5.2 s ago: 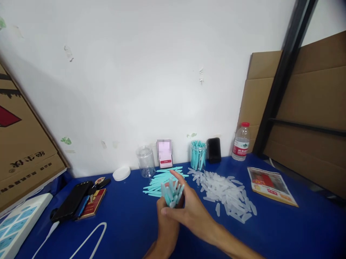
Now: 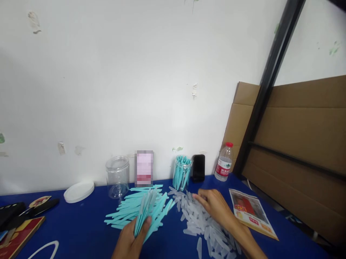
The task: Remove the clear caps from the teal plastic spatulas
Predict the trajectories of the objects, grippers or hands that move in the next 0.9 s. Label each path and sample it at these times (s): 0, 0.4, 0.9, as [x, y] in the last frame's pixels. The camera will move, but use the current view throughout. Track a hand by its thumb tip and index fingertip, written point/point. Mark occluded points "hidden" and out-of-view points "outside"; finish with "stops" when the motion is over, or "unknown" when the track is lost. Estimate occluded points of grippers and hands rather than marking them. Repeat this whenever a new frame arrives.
bunch of teal plastic spatulas: [145, 212] [140, 207] [141, 207]
left hand: [151, 213]/[155, 221] [131, 213]/[133, 211] [122, 211]/[137, 203]

